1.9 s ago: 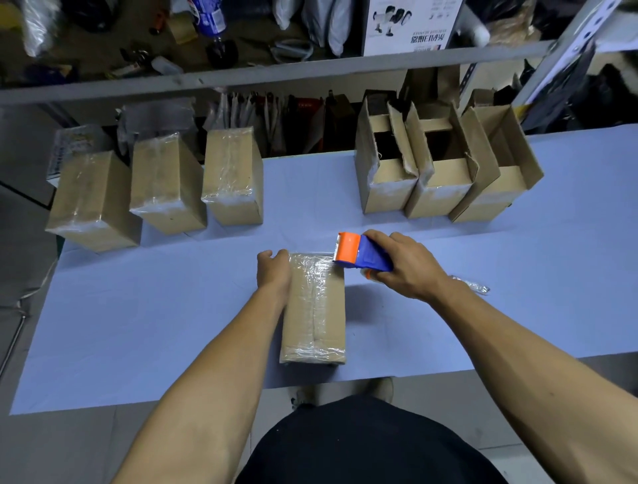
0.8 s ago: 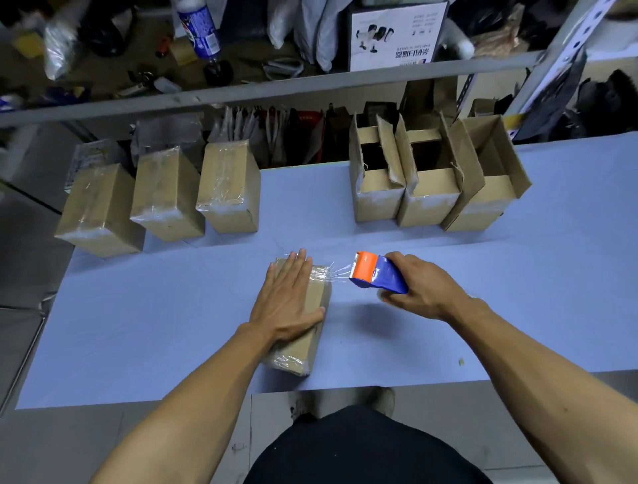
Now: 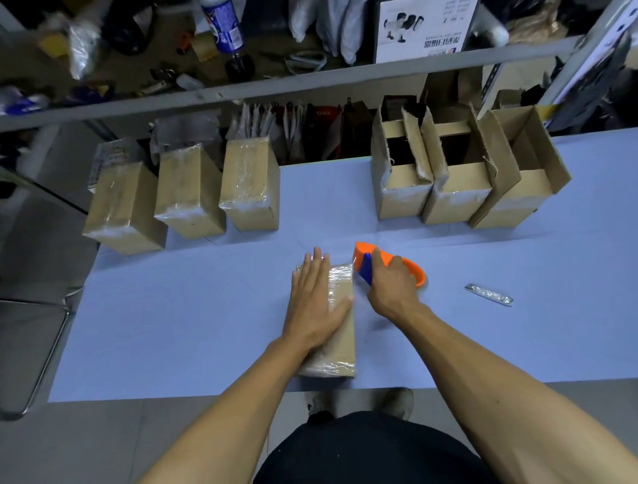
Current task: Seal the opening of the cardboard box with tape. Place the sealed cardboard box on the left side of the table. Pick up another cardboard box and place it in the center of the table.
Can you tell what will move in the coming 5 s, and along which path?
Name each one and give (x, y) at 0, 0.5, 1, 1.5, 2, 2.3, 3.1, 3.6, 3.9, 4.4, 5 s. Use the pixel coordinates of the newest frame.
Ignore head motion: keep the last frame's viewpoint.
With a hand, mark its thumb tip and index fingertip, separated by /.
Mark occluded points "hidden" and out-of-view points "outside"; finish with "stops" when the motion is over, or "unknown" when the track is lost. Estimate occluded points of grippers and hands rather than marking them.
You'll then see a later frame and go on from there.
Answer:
orange and blue tape dispenser: (387, 263) (381, 293) stops
small brown cardboard box: (328, 320) (325, 322) (330, 339) (305, 259) (301, 262) (298, 261) (310, 318) (312, 218) (314, 191) (309, 171) (309, 175)
left hand: (349, 292)/(322, 251) (302, 269)/(290, 261) (298, 279)/(302, 285) (280, 258)/(278, 253) (279, 277)/(284, 269) (272, 270)/(285, 269) (299, 306)/(291, 281) (303, 203)/(297, 189) (305, 174)/(298, 168) (305, 155)/(286, 139) (394, 171)/(386, 144)
right hand: (374, 285)/(377, 249) (372, 275)/(364, 269) (338, 272)/(342, 281) (335, 248)/(336, 255) (317, 271)/(319, 259) (315, 275)/(313, 247) (314, 296)/(330, 279) (312, 190)/(329, 186) (312, 166)/(328, 166) (318, 153)/(331, 145) (428, 178)/(426, 160)

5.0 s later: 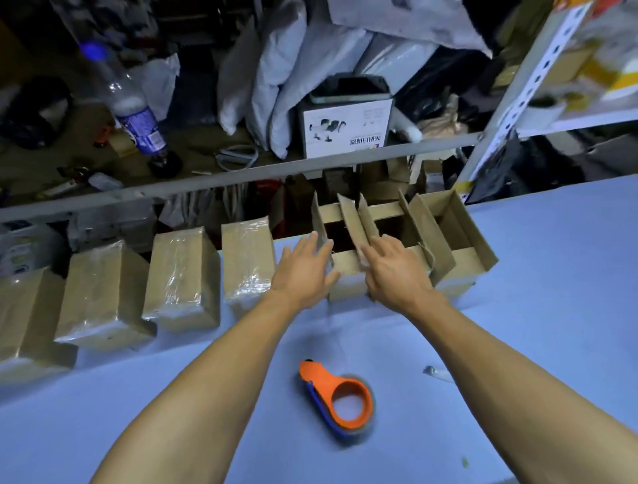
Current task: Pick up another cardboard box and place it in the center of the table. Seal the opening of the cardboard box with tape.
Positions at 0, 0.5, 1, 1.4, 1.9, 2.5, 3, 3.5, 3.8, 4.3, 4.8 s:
orange and blue tape dispenser: (337, 399) (337, 399) (337, 399) (337, 399) (337, 399) (337, 399) (337, 399) (339, 387) (335, 375) (211, 403) (207, 405)
small brown cardboard box: (344, 247) (331, 266) (321, 276) (324, 259) (276, 323) (222, 441) (232, 431) (248, 422) (247, 418) (230, 456) (206, 464)
left hand: (337, 267)/(327, 236) (310, 283)/(315, 251) (321, 279)/(314, 269) (326, 266)/(321, 255) (262, 351)/(255, 318) (184, 479)/(195, 438) (215, 461)/(219, 415) (248, 458)/(235, 398) (244, 458)/(237, 405) (225, 456)/(228, 406) (158, 386)/(174, 400)
right hand: (372, 271)/(368, 252) (366, 276)/(354, 269) (338, 281)/(345, 264) (333, 270)/(338, 253) (262, 353)/(295, 313) (216, 466)/(265, 426) (269, 406)/(293, 395) (317, 417)/(323, 365) (335, 397)/(328, 354) (203, 442)/(209, 384) (202, 434)/(196, 386)

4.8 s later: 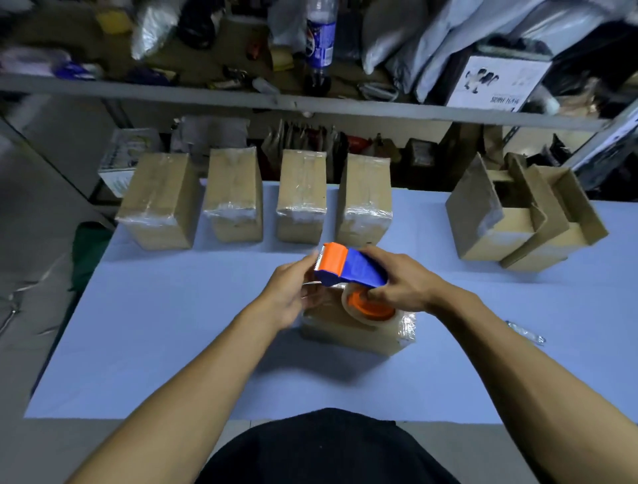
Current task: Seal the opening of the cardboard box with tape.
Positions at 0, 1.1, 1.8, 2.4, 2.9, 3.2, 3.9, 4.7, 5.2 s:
orange and blue tape dispenser: (357, 277) (372, 284) (362, 286) (387, 285) (455, 318) (451, 314) (482, 335) (447, 327) (465, 318)
small brown cardboard box: (357, 321) (357, 321) (357, 321) (388, 315) (398, 311) (417, 314) (424, 317) (428, 318) (428, 365)
left hand: (321, 252)/(331, 266) (294, 287)/(296, 295) (312, 278)/(304, 280) (332, 267)/(335, 274) (335, 271)/(321, 255) (412, 346)/(406, 286) (445, 356)/(425, 285) (456, 346)/(430, 290) (436, 301)/(390, 300)
right hand: (367, 290)/(353, 259) (371, 290)/(358, 256) (366, 292)/(359, 262) (393, 294)/(390, 248) (467, 335)/(461, 304) (466, 331)/(457, 297) (494, 360)/(490, 307) (470, 333)/(466, 315) (471, 332)/(475, 304)

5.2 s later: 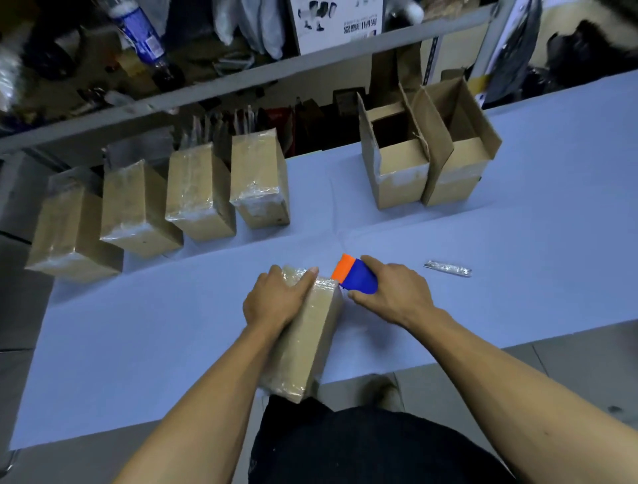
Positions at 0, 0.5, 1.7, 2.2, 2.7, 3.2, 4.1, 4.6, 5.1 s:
orange and blue tape dispenser: (358, 275) (337, 249) (324, 230) (347, 254) (343, 255) (362, 249) (372, 258) (393, 267) (393, 271)
small brown cardboard box: (302, 334) (310, 326) (311, 324) (311, 324) (311, 324) (311, 324) (317, 317) stops
left hand: (312, 268)/(283, 276) (305, 260)/(300, 271) (294, 238)/(298, 237) (274, 259)/(278, 264) (271, 259)/(275, 264) (264, 267)/(266, 271) (370, 298)/(333, 247) (350, 299)/(349, 251) (346, 299)/(349, 252)
right hand: (350, 290)/(362, 259) (328, 267)/(341, 225) (327, 254)/(317, 205) (354, 274)/(346, 240) (346, 276)/(340, 242) (366, 268)/(358, 237) (376, 277)/(383, 252) (395, 287)/(392, 257) (393, 290)/(395, 264)

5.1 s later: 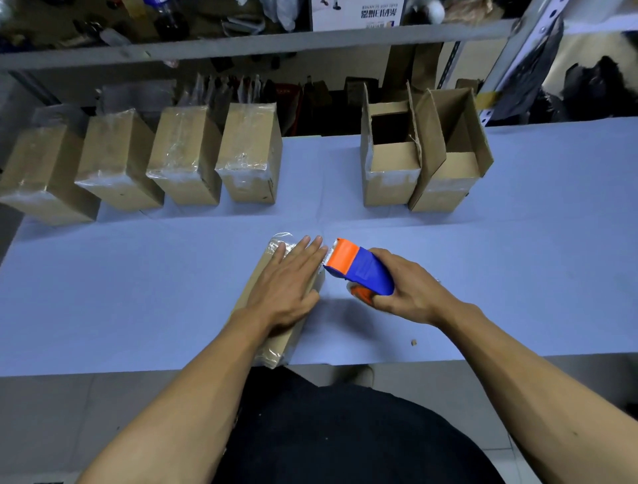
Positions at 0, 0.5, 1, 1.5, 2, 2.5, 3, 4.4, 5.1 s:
orange and blue tape dispenser: (360, 269) (380, 278) (336, 253) (366, 258) (367, 269) stops
small brown cardboard box: (278, 302) (280, 302) (285, 309) (279, 314) (278, 315) (244, 297) (200, 224) (255, 214) (280, 265)
left hand: (311, 288)/(322, 243) (311, 289)/(325, 243) (318, 288)/(315, 239) (298, 271)/(294, 235) (267, 249)/(265, 248) (232, 226)/(233, 237) (194, 226)/(174, 211) (245, 227)/(247, 212) (232, 222)/(219, 212)
right hand: (356, 288)/(363, 263) (379, 299)/(381, 266) (343, 262)/(347, 242) (350, 286)/(360, 248) (323, 260)/(313, 270) (273, 224)/(274, 237) (255, 225)/(251, 225) (268, 223)/(279, 225) (276, 241)/(277, 219)

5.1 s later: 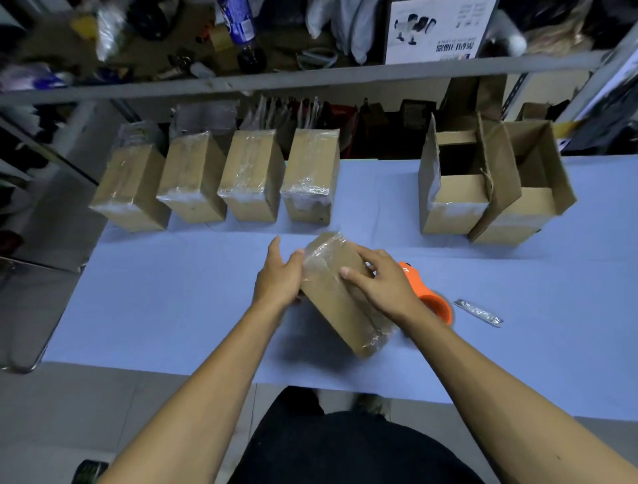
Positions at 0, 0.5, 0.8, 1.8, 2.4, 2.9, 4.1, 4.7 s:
orange and blue tape dispenser: (425, 295) (425, 295) (425, 295) (417, 294) (373, 240) (347, 223) (388, 253) (379, 256)
small brown cardboard box: (345, 294) (314, 285) (312, 268) (316, 295) (328, 305) stops
left hand: (299, 247)/(285, 235) (263, 267)/(274, 279) (275, 274)/(266, 245) (309, 267)/(297, 246) (334, 203)/(344, 225) (314, 213)/(320, 217) (305, 243)/(314, 249) (361, 280)/(341, 238)
right hand: (341, 269)/(341, 247) (350, 272)/(363, 247) (348, 261)/(358, 252) (405, 303)/(417, 275) (371, 266)/(380, 235) (342, 244)/(350, 209) (387, 270)/(392, 244) (382, 271)/(394, 252)

